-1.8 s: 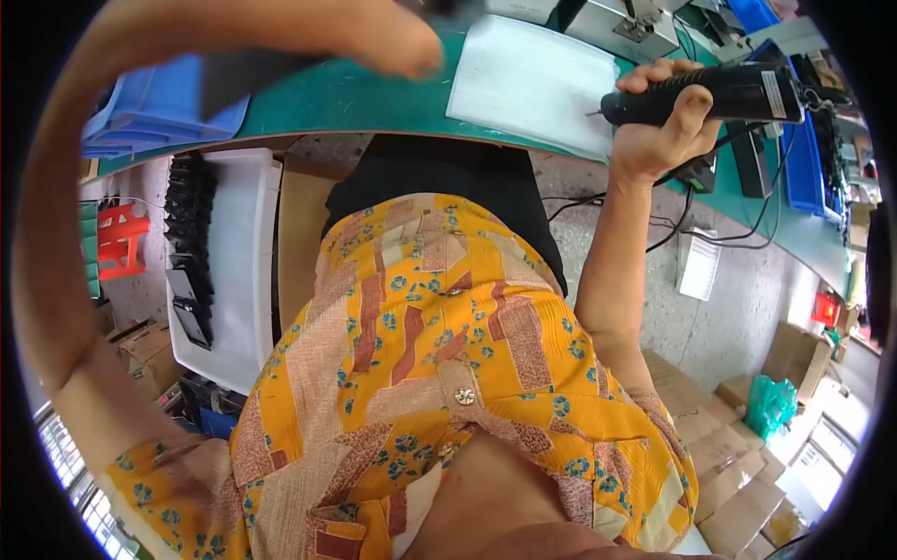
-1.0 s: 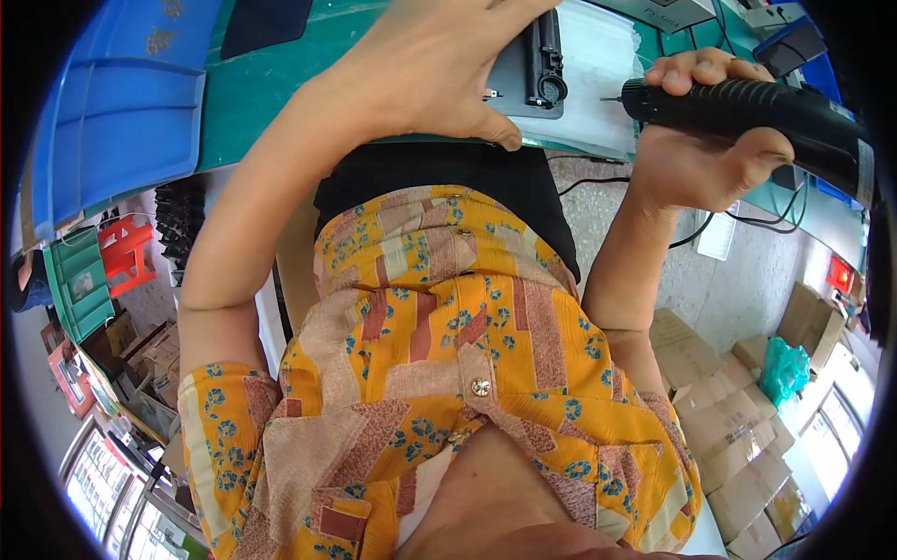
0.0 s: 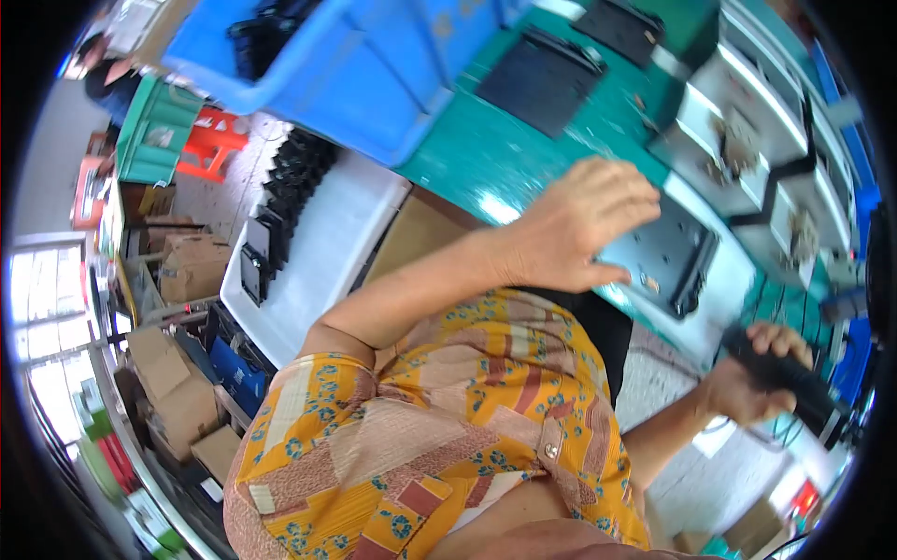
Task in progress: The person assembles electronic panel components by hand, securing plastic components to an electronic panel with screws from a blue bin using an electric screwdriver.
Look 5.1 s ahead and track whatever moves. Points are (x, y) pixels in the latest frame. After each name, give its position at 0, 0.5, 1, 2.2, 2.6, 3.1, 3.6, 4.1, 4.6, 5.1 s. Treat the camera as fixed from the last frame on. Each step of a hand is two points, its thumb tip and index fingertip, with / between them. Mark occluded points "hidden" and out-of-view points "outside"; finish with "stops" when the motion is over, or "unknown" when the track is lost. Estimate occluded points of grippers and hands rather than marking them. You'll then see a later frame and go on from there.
black electric screwdriver: (785, 378) (797, 371) (788, 359) (781, 360) (779, 344) (790, 362) (766, 348) (761, 340) (768, 348) (781, 354)
left hand: (621, 280)/(656, 213) (614, 273)/(651, 204) (617, 285)/(637, 228) (610, 281)/(640, 225) (623, 269)/(633, 224) (583, 250)/(598, 204) (406, 112)/(416, 99) (288, 65)/(298, 69) (328, 121)/(329, 118) (360, 143)/(362, 133)
right hand: (782, 425)/(798, 345) (806, 379)/(800, 344) (815, 374)/(800, 335) (808, 327)/(804, 342) (811, 310)/(797, 328) (811, 328)/(801, 341) (811, 331)/(796, 340) (811, 320)/(793, 331) (809, 333)/(801, 345) (816, 328)/(803, 334)

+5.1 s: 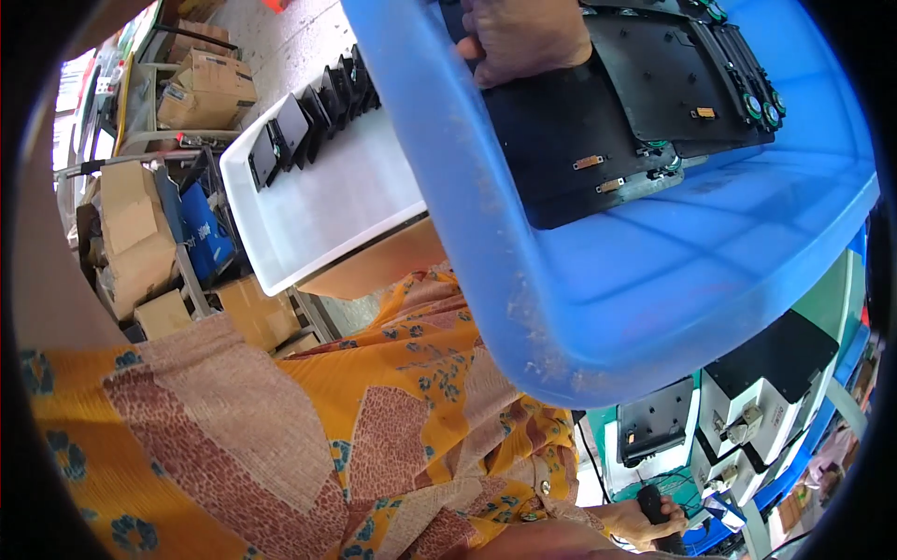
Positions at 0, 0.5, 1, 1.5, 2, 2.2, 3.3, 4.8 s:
black electric screwdriver: (659, 521) (657, 532) (648, 513) (648, 513) (656, 539) (655, 543) (655, 541) (661, 525)
small round green and silver component: hidden hidden hidden hidden outside outside (638, 412) (575, 476)
left hand: (484, 129)/(491, 114) (474, 81)/(489, 69) (478, 69)/(493, 61) (462, 72)/(478, 75) outside (389, 1)/outside (623, 414)/(646, 407) (580, 475)/(601, 454)
right hand: (686, 527)/(678, 521) (679, 530)/(668, 524) (677, 526)/(664, 517) (676, 530)/(664, 523) (674, 515)/(668, 517) (675, 515)/(671, 517) (667, 519)/(671, 517) (569, 475)/(590, 477)

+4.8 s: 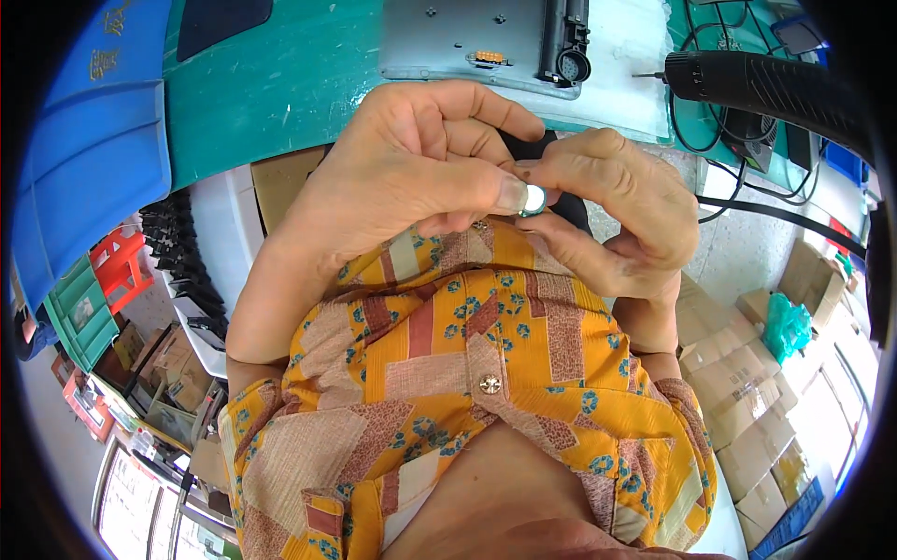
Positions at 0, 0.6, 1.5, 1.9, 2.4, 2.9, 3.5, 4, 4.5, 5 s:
small round green and silver component: (531, 199) (596, 71) (585, 71) (584, 71) (589, 86) (558, 124) (557, 128) (589, 74) stops
left hand: (514, 190)/(535, 132) (462, 109)/(458, 53) (461, 112)/(461, 55) (460, 112)/(461, 54) (493, 101)/(510, 71) (544, 139)/(546, 129) (541, 128)/(541, 134) (446, 99)/(451, 69) stops
right hand: (533, 208)/(533, 171) (586, 89)/(602, 58) (580, 93)/(598, 57) (583, 90)/(597, 64) (614, 87)/(596, 89) (574, 142)/(566, 113) (570, 155)/(579, 106) (592, 99)/(605, 66) (586, 96)/(595, 52) (585, 94)/(587, 50)

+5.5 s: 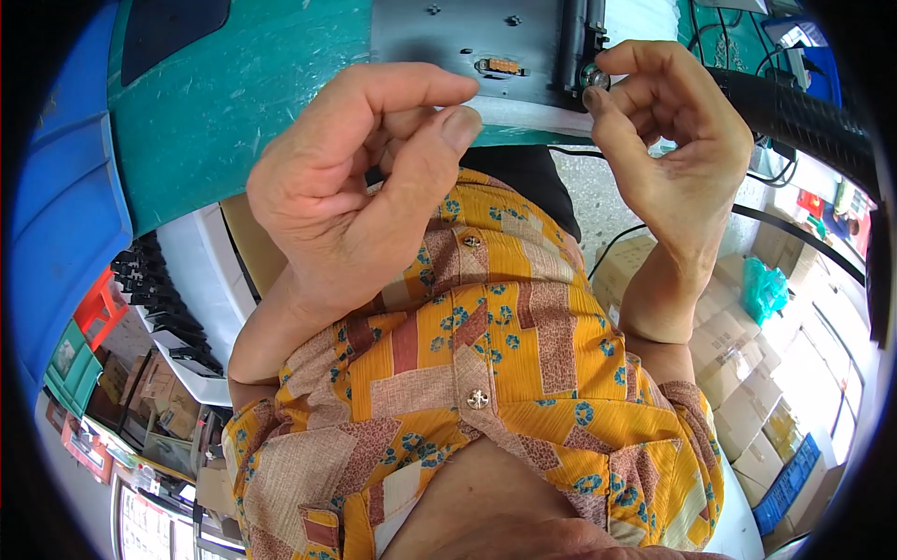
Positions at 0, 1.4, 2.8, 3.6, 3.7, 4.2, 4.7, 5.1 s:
black electronic panel: (486, 39) (486, 39) (486, 39) (516, 25) (518, 26) (529, 30) stops
left hand: (459, 123)/(456, 85) (464, 125)/(464, 88) (524, 97)/(593, 74) (533, 97)/(559, 79) (536, 95)/(563, 77) (531, 97)/(529, 82) stops
right hand: (596, 100)/(602, 64) (586, 101)/(614, 54) (609, 116)/(628, 109) (566, 97)/(602, 69) (572, 96)/(604, 69) (579, 91)/(598, 59) (574, 94)/(598, 54) (590, 106)/(611, 75)

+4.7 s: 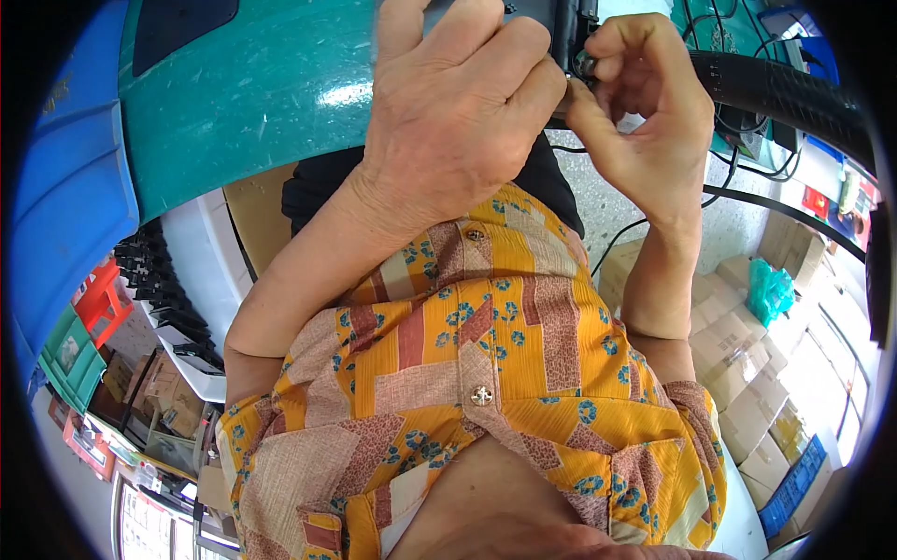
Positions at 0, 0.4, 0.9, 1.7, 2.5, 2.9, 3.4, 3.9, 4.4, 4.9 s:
black electronic panel: (524, 20) (520, 18) outside stops
small round green and silver component: (584, 64) (590, 69) (614, 81) (590, 112) (611, 90) (589, 68) (602, 59) stops
left hand: (528, 88)/(525, 70) (527, 87)/(525, 72) (559, 93)/(584, 74) (564, 116)/(567, 121) (550, 130)/(559, 114) (462, 83)/(470, 64) (467, 91)/(475, 66) (466, 89)/(470, 69) (469, 94)/(470, 69) (464, 97)/(468, 72)
right hand: (570, 83)/(590, 41) (586, 94)/(604, 63) (632, 92)/(629, 71) (577, 146)/(613, 102) (599, 117)/(622, 82) (586, 93)/(598, 61) (594, 83)/(611, 47) (595, 82)/(608, 46) stops

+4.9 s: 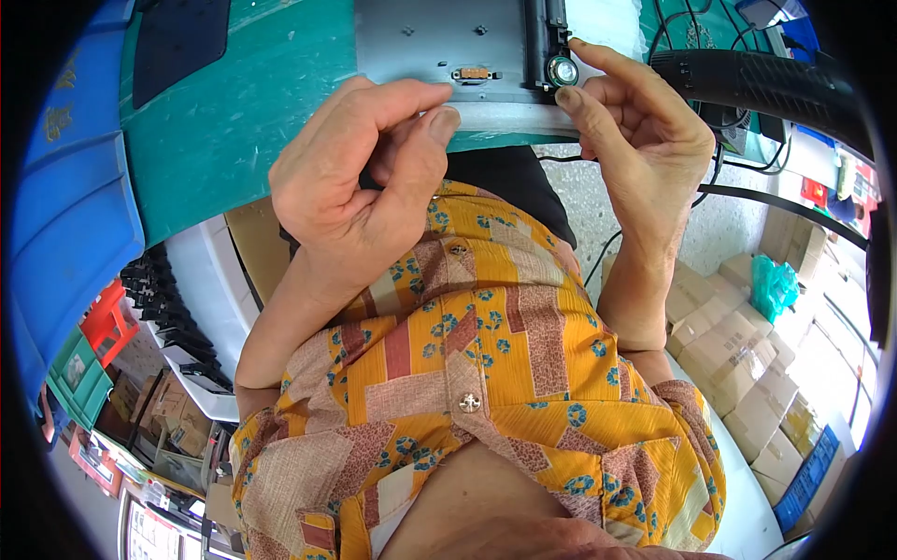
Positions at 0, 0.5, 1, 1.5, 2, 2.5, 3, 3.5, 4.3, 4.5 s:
black electric screwdriver: (765, 87) (765, 87) (783, 85) (763, 79) hidden hidden hidden (789, 87) (776, 106) (776, 115)
tiny screw: hidden hidden hidden hidden hidden hidden hidden (602, 50) (574, 74) (567, 80)
left hand: (438, 118)/(439, 94) (481, 111)/(516, 92) (409, 104)/(423, 78) (417, 115)/(423, 62) (419, 133)/(408, 86) (428, 135)/(426, 106) (434, 137)/(431, 111) (498, 142)/(530, 99) (540, 88)/(550, 72) (538, 90)/(541, 78)
right hand: (569, 98)/(574, 51) (743, 121)/(783, 130) unknown

